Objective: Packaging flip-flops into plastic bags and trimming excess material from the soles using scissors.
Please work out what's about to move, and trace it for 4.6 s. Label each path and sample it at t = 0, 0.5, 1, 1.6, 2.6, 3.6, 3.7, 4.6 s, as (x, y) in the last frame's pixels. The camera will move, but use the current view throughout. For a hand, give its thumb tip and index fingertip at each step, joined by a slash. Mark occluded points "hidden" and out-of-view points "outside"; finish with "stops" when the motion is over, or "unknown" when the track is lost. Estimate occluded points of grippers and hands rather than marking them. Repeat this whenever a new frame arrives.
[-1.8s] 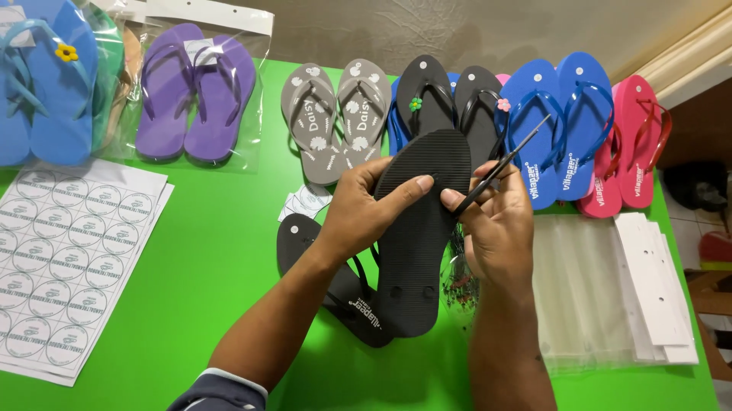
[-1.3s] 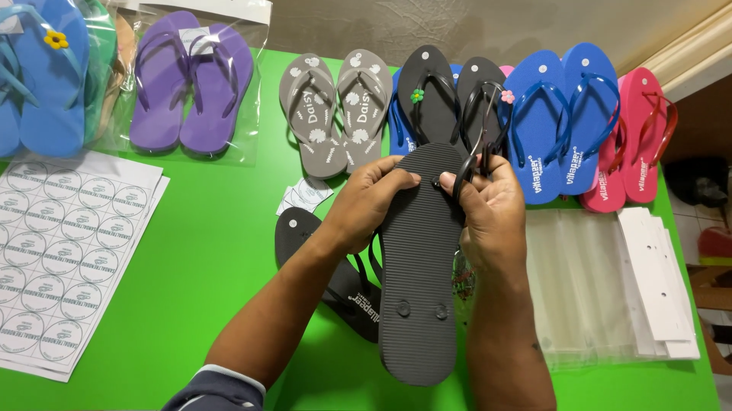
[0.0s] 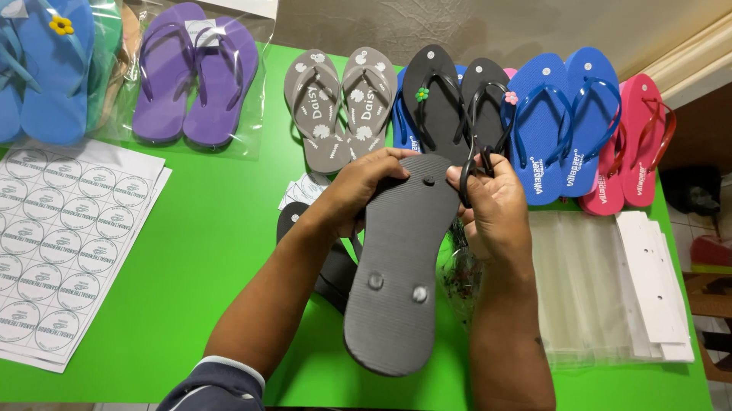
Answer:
black flip-flop: (403, 253) (398, 242) (401, 244) (378, 217) (374, 218) (379, 140) (368, 131) (327, 106)
black-handled scissors: (474, 148) (484, 152) (492, 148) (465, 169) (428, 180) (522, 142) (512, 142) (441, 177)
left hand: (404, 172)/(418, 152) (433, 179)/(423, 179) (426, 185)/(429, 178) (371, 143)/(385, 150) (365, 141)/(377, 154) (435, 184)/(423, 161) (429, 146)/(421, 141) (411, 149)/(395, 133)
right hand: (451, 168)/(471, 161) (446, 173)/(485, 160) (455, 170)/(490, 158) (452, 185)/(471, 196) (434, 205)/(451, 200) (491, 153)/(479, 163) (477, 157)/(469, 167) (445, 210)/(468, 202)

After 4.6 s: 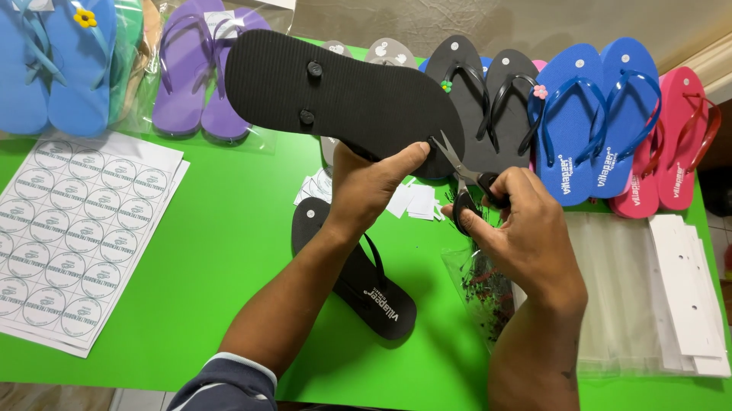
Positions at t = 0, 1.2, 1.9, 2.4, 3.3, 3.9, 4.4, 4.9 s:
black flip-flop: (348, 100) (371, 113) (368, 117) (373, 125) (362, 115) (365, 116) (369, 120) (356, 112)
black-handled scissors: (464, 176) (439, 218) (437, 216) (434, 222) (466, 206) (437, 209) (437, 211) (462, 206)
left hand: (435, 146)/(418, 129) (383, 191)/(386, 159) (382, 187)/(383, 176) (379, 197)/(390, 168) (382, 166)/(371, 181) (385, 174)/(370, 181) (384, 182)/(374, 178) (379, 157)/(361, 162)
right hand: (467, 210)/(493, 202) (458, 251)/(491, 239) (443, 254)/(479, 232) (446, 254)/(485, 240) (448, 228)/(490, 221) (439, 246)/(477, 231) (450, 240)/(481, 236) (447, 230)/(483, 222)

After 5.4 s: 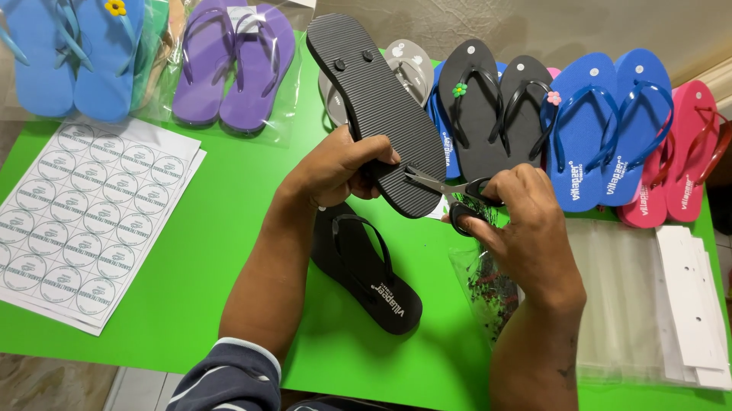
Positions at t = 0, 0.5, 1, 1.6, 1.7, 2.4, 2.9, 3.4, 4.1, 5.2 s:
black flip-flop: (377, 114) (380, 116) (382, 117) (417, 131) (431, 142) (417, 160) (432, 214) (439, 225) (457, 225) (460, 219)
black-handled scissors: (451, 191) (449, 196) (450, 197) (537, 161) (526, 165) (549, 165) (557, 179) (558, 176) (574, 173) (591, 182)
left hand: (395, 155)/(379, 166) (397, 161)/(381, 170) (397, 161)/(381, 171) (424, 194)/(424, 191) (437, 203)/(437, 200) (395, 104)/(393, 107) (463, 156)/(453, 159) (473, 162)/(462, 164) (482, 151)/(472, 156) (459, 146)/(459, 166)
right hand: (462, 221)/(494, 203) (459, 230)/(490, 212) (464, 224)/(493, 215) (488, 178)/(520, 169) (477, 191)/(517, 168) (490, 177)/(502, 174) (482, 176)/(513, 169) (483, 180)/(516, 175) (497, 173)/(530, 171) (511, 176)/(547, 177)

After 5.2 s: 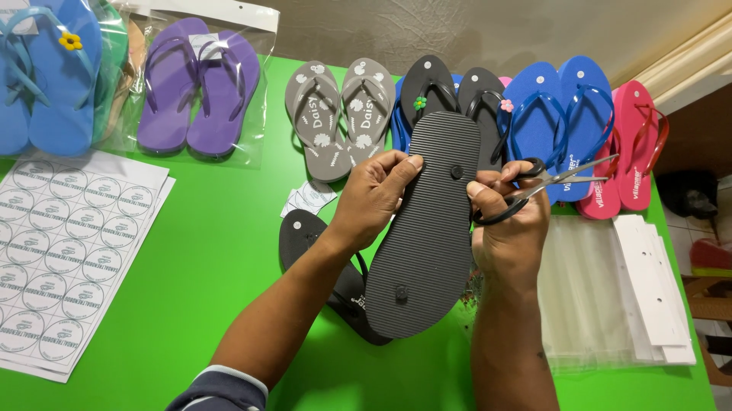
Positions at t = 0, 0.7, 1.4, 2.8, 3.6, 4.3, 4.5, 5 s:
black flip-flop: (429, 226) (415, 211) (423, 193) (421, 225) (421, 202) (390, 147) (407, 147) (431, 184)
black-handled scissors: (544, 182) (521, 180) (535, 188) (522, 179) (525, 173) (511, 170) (526, 168) (535, 177)
left hand: (420, 157)/(423, 175) (418, 152)/(410, 131) (444, 204)/(431, 129) (431, 171)/(425, 148) (389, 145)/(393, 123) (322, 148)/(290, 81) (403, 169)/(438, 143) (428, 175)/(422, 145)
right hand: (473, 181)/(506, 179) (447, 183)/(478, 178) (463, 175)/(497, 174) (456, 179)/(461, 180) (460, 174)/(464, 167) (452, 180)/(462, 174) (470, 174)/(479, 175) (487, 160)/(472, 160)

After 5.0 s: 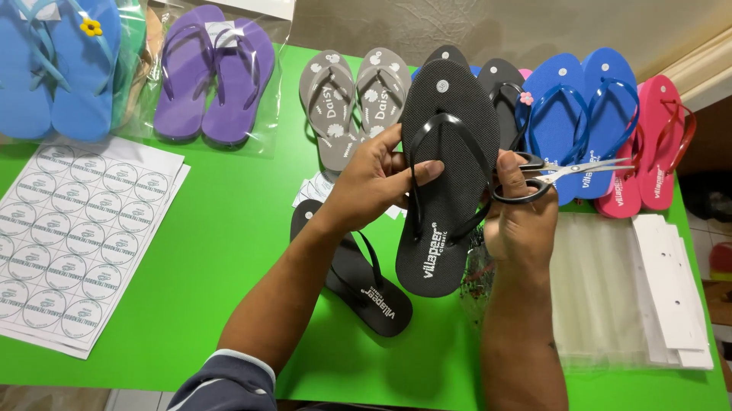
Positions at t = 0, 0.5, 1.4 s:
black flip-flop: (446, 177) (442, 165) (445, 145)
black-handled scissors: (554, 172) (548, 172) (550, 187)
left hand: (444, 168)/(439, 137) (439, 164)/(436, 126) (414, 147)/(419, 130)
right hand: (505, 154)/(488, 154) (486, 158)/(484, 154) (480, 161)/(488, 152)

